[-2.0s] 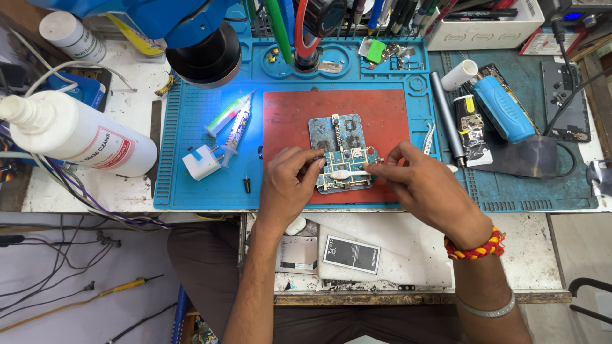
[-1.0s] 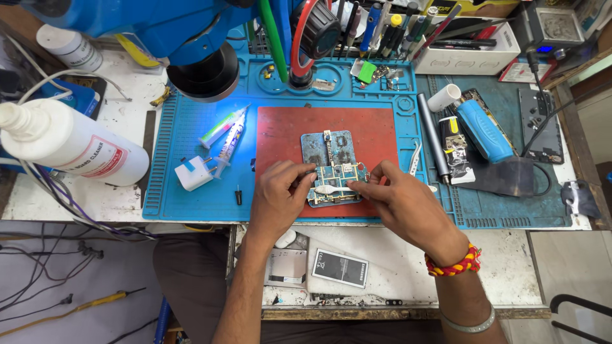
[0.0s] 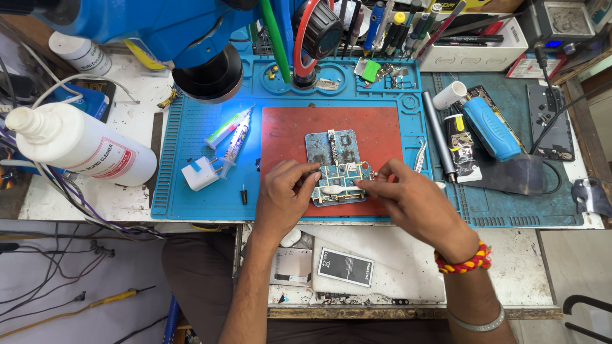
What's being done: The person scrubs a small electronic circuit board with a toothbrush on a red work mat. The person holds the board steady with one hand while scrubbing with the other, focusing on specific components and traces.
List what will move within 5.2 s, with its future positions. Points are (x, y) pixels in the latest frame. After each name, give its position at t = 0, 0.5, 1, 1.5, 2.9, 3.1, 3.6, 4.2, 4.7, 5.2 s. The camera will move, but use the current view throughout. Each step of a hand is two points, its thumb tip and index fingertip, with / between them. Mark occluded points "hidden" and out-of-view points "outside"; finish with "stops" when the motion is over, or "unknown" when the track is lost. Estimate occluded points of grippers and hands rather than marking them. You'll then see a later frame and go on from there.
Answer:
right hand: (384, 199)/(357, 184) (380, 198)/(356, 187) (368, 194)/(358, 182) (360, 193)/(354, 184) (362, 192)/(364, 184) (360, 194)/(363, 185) (364, 193)/(366, 184) stops

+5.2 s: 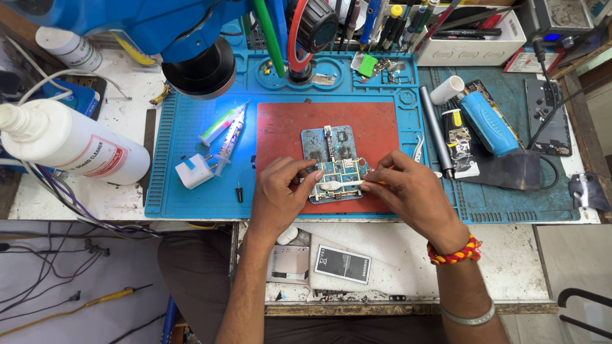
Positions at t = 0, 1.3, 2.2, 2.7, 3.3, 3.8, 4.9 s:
right hand: (363, 189)/(365, 180) (361, 191)/(362, 182) (358, 193)/(360, 184) (362, 190)/(364, 182) (362, 191)/(364, 183) (360, 193)/(362, 185) (392, 193)/(391, 178)

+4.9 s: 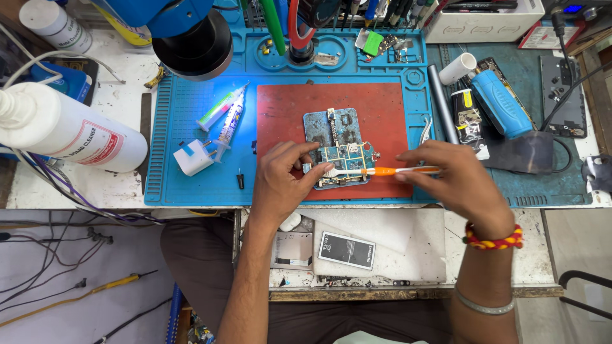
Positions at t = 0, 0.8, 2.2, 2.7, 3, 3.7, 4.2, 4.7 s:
orange and white toothbrush: (384, 171) (384, 158) (381, 168) (386, 165) (386, 165) (381, 166) (388, 163) (383, 164)
left hand: (329, 167)/(318, 147) (327, 163)/(320, 146) (324, 158)/(318, 144) (324, 158)/(318, 145) (324, 157)/(318, 145) (323, 156)/(317, 145) (321, 154)/(317, 145) (317, 151)/(317, 146)
right hand: (400, 177)/(398, 161) (407, 146)/(422, 122) (403, 164)/(407, 167) (408, 159)/(412, 165) stops

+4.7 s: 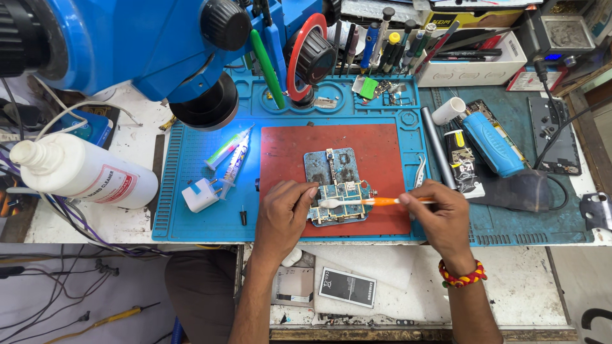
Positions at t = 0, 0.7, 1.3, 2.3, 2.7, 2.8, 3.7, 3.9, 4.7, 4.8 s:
orange and white toothbrush: (380, 202) (385, 198) (385, 197) (371, 206) (375, 206) (377, 206) (376, 204) (371, 206) (369, 209) (377, 205)

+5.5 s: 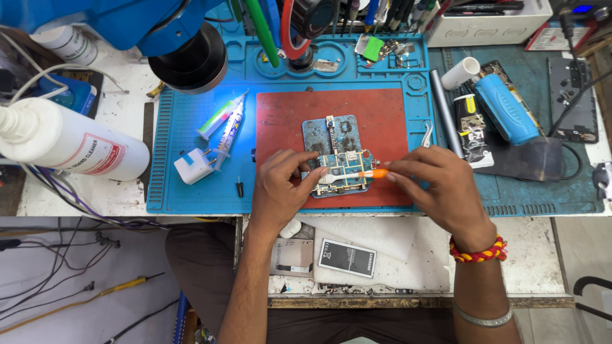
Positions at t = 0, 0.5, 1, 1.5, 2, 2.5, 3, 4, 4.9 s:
orange and white toothbrush: (380, 173) (388, 172) (379, 173) (389, 171) (386, 172) (385, 170) (389, 172) (379, 196) (368, 209)
left hand: (325, 172)/(317, 157) (322, 170)/(316, 157) (320, 168)/(316, 156) (319, 167)/(315, 155) stops
right hand: (394, 176)/(391, 166) (390, 185)/(362, 175) (383, 190)/(356, 178) (388, 185)/(362, 174) (386, 184)/(361, 173) (389, 185)/(361, 173) (390, 189)/(361, 174) (383, 208)/(359, 188) (375, 223)/(351, 187)

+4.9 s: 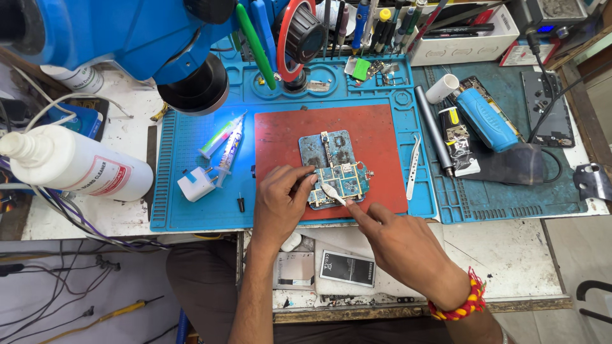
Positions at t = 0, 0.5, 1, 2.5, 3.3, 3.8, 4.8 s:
orange and white toothbrush: (365, 220) (362, 217) (362, 224) (359, 225) (381, 195) (377, 189) (377, 191)
right hand: (373, 233)/(348, 199) (370, 234)/(349, 200) (372, 241)/(349, 204) (369, 237)/(346, 205) (386, 207)/(352, 190) (383, 203)/(351, 190) (380, 204)/(353, 193)

